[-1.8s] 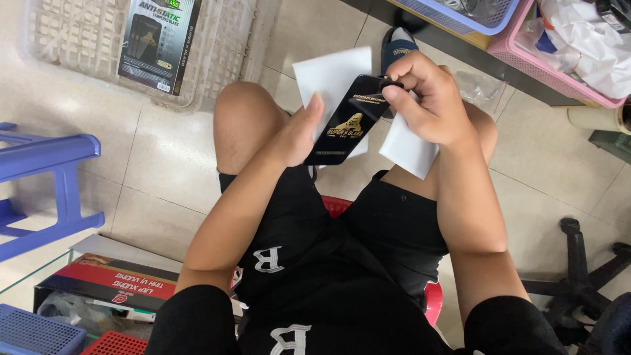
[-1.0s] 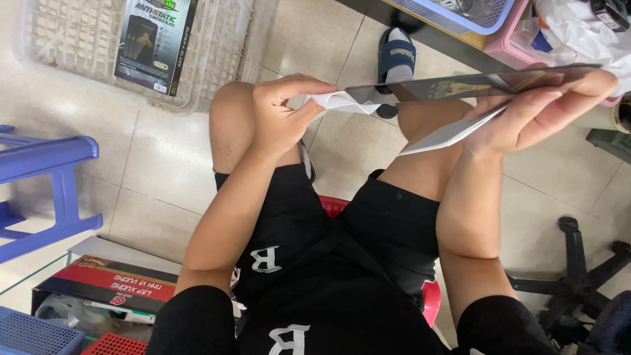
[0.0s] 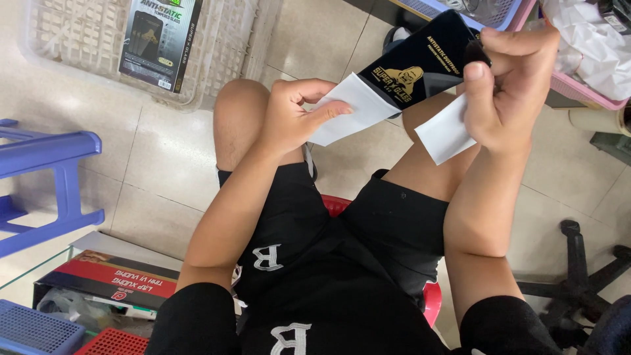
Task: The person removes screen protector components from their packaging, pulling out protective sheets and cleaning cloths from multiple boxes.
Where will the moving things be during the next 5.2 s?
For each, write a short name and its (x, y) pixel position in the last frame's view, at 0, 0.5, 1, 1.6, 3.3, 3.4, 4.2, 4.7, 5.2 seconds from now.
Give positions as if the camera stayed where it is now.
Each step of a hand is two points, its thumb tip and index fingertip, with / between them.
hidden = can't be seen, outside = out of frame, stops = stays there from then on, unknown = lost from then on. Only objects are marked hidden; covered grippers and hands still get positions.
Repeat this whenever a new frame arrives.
black glass screen protector with gold logo: (414, 71) (382, 84) (366, 88) (355, 90) hidden hidden hidden hidden hidden
white paper sleeve: (353, 109) (351, 110) (349, 112) (339, 113) (335, 107) (336, 112) (311, 156) (340, 151) (410, 79)
white paper sleeve: (447, 131) (431, 138) (410, 143) (400, 146) (393, 150) (392, 151) (355, 179) (386, 187) (409, 155)
anti-static tempered glass box: (159, 39) (159, 39) (159, 39) (159, 39) (159, 39) (163, 42) (241, 84) (265, 86) (252, 77)
left hand: (347, 108)/(347, 98) (349, 108)/(347, 99) (346, 108)/(344, 99) (342, 106)/(341, 96) (189, 24)/outside (187, 25)/outside (270, 102)/(274, 47) (281, 110)/(302, 55) (284, 99)/(290, 25)
right hand: (474, 68)/(499, 48) (421, 92)/(429, 75) (390, 102)/(395, 89) (366, 111)/(373, 99) (360, 100)/(371, 94) (356, 106)/(367, 98) (318, 156)/(303, 99) (369, 152)/(380, 126) (457, 100)/(487, 102)

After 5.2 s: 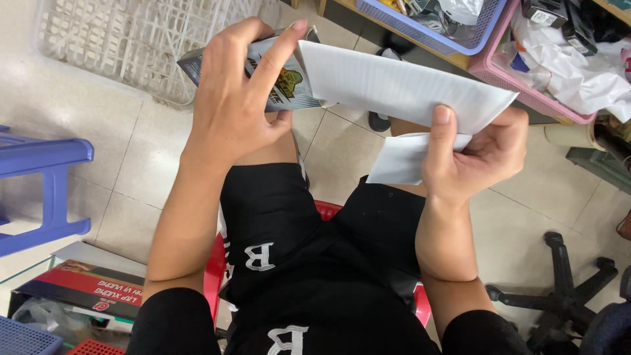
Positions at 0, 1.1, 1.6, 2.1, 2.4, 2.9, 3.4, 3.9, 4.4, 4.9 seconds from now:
white paper sleeve: (404, 160) (369, 174) (364, 173) (356, 184) (350, 175) (354, 176) (360, 172) (366, 171) (359, 164) (351, 166)
anti-static tempered glass box: (271, 77) (281, 100) (292, 98) (293, 94) (297, 99) (296, 95) (300, 98) (304, 104) (308, 100) (321, 105)
left hand: (285, 106)/(295, 36) (310, 138)/(298, 55) (308, 144)/(321, 83) (316, 145)/(330, 99) (320, 146)/(316, 87) (323, 134)/(325, 78) (323, 127)/(331, 86) (330, 130)/(344, 89) (340, 128)/(350, 82) (345, 128)/(331, 73)
right hand: (448, 108)/(475, 111) (336, 156)/(348, 124) (360, 126)/(362, 104) (368, 121)/(369, 88) (349, 132)/(356, 102) (354, 127)/(355, 110) (364, 110)/(369, 89) (374, 108)/(374, 93) (352, 120)/(361, 88) (349, 130)/(371, 113)

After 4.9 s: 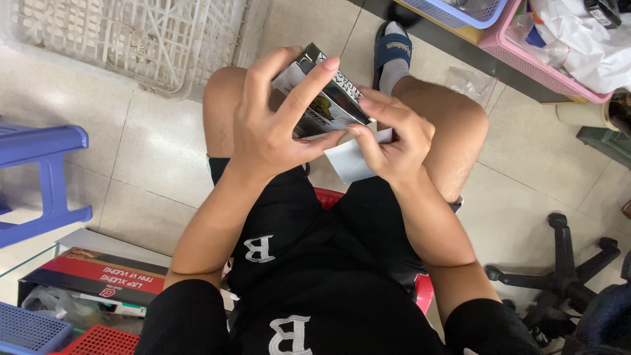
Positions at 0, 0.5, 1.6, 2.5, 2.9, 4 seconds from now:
white paper sleeve: (351, 160) (360, 170) (359, 171) (345, 179) (344, 179) (337, 175)
anti-static tempered glass box: (317, 101) (330, 121) (324, 130) (319, 150) (327, 146) (326, 136)
left hand: (345, 121)/(328, 64) (325, 131)/(305, 109) (293, 125)/(304, 121) (276, 124)/(295, 117) (295, 140)/(309, 131) (319, 148)/(325, 132)
right hand: (349, 122)/(372, 104) (361, 127)/(372, 112) (358, 129)/(369, 114) (361, 137)/(367, 109) (359, 136)/(367, 115) (347, 135)/(354, 119)

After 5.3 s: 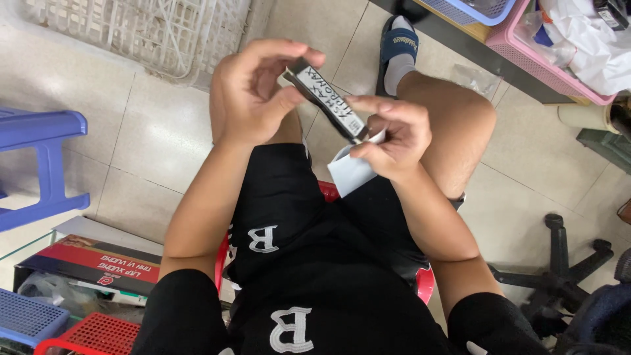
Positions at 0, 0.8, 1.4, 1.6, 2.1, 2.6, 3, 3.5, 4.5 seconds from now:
white paper sleeve: (352, 170) (362, 166) hidden hidden hidden hidden hidden hidden (343, 147)
anti-static tempered glass box: (327, 101) (321, 122) (292, 99) (290, 101) (298, 112) (297, 110) (295, 93) (295, 92) (302, 102)
left hand: (315, 94)/(306, 43) (244, 92)/(334, 51) (319, 133)/(330, 119) (317, 125)/(333, 108) (321, 130)/(337, 96) (325, 128)/(335, 93) (324, 120)/(324, 91) (327, 114)/(327, 93) (320, 122)/(315, 112)
right hand: (358, 147)/(387, 105) (346, 127)/(360, 98) (341, 160)/(336, 166) (344, 151)/(330, 152) (335, 157)/(335, 152) (341, 154)/(337, 151) (326, 139)/(331, 135) (333, 133)/(341, 134) (332, 127)/(346, 109)

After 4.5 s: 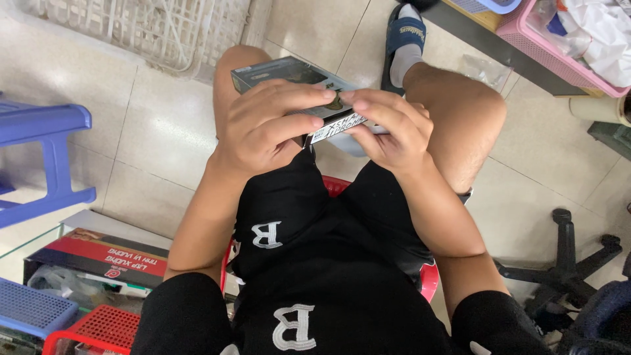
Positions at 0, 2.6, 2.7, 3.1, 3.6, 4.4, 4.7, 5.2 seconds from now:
white paper sleeve: (347, 143) hidden hidden (431, 33) (414, 29) (406, 77) (378, 35) (407, 40)
black glass screen protector with gold logo: hidden hidden hidden hidden hidden hidden (553, 14) (418, 62)
left hand: (324, 118)/(320, 108) (426, 65)/(441, 39) (426, 46)/(434, 23) (415, 52)/(419, 52) (401, 32)/(401, 25) (420, 93)/(435, 61) (397, 61)/(397, 54) (401, 33)/(443, 71)

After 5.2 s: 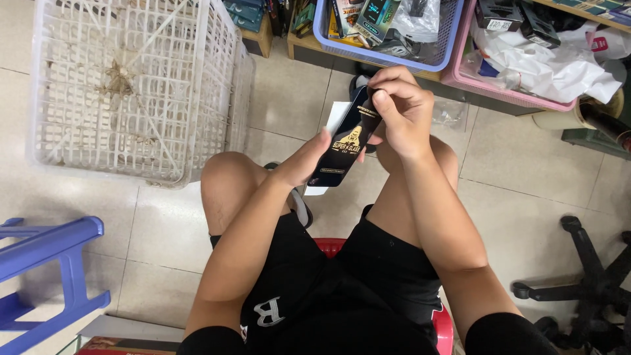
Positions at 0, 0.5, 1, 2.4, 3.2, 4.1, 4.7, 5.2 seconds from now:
white paper sleeve: (332, 126) (269, 84) (310, 114) (329, 125) (320, 134) (313, 136) (375, 83) (369, 80)
black glass screen protector with gold logo: (347, 139) (302, 100) (338, 127) (387, 91) (344, 101) hidden hidden hidden
left hand: (322, 127)/(373, 138) (267, 89)/(319, 72) (303, 106)/(347, 116) (330, 119)/(326, 107) (322, 123)/(320, 117) (319, 122)/(319, 116) unknown
right hand: (376, 92)/(371, 92) (307, 195)/(290, 164) (366, 128)/(331, 81) (431, 71)/(451, 61) (360, 105)/(361, 94) (333, 130)/(335, 119) (393, 79)/(407, 59) (388, 75)/(398, 57)

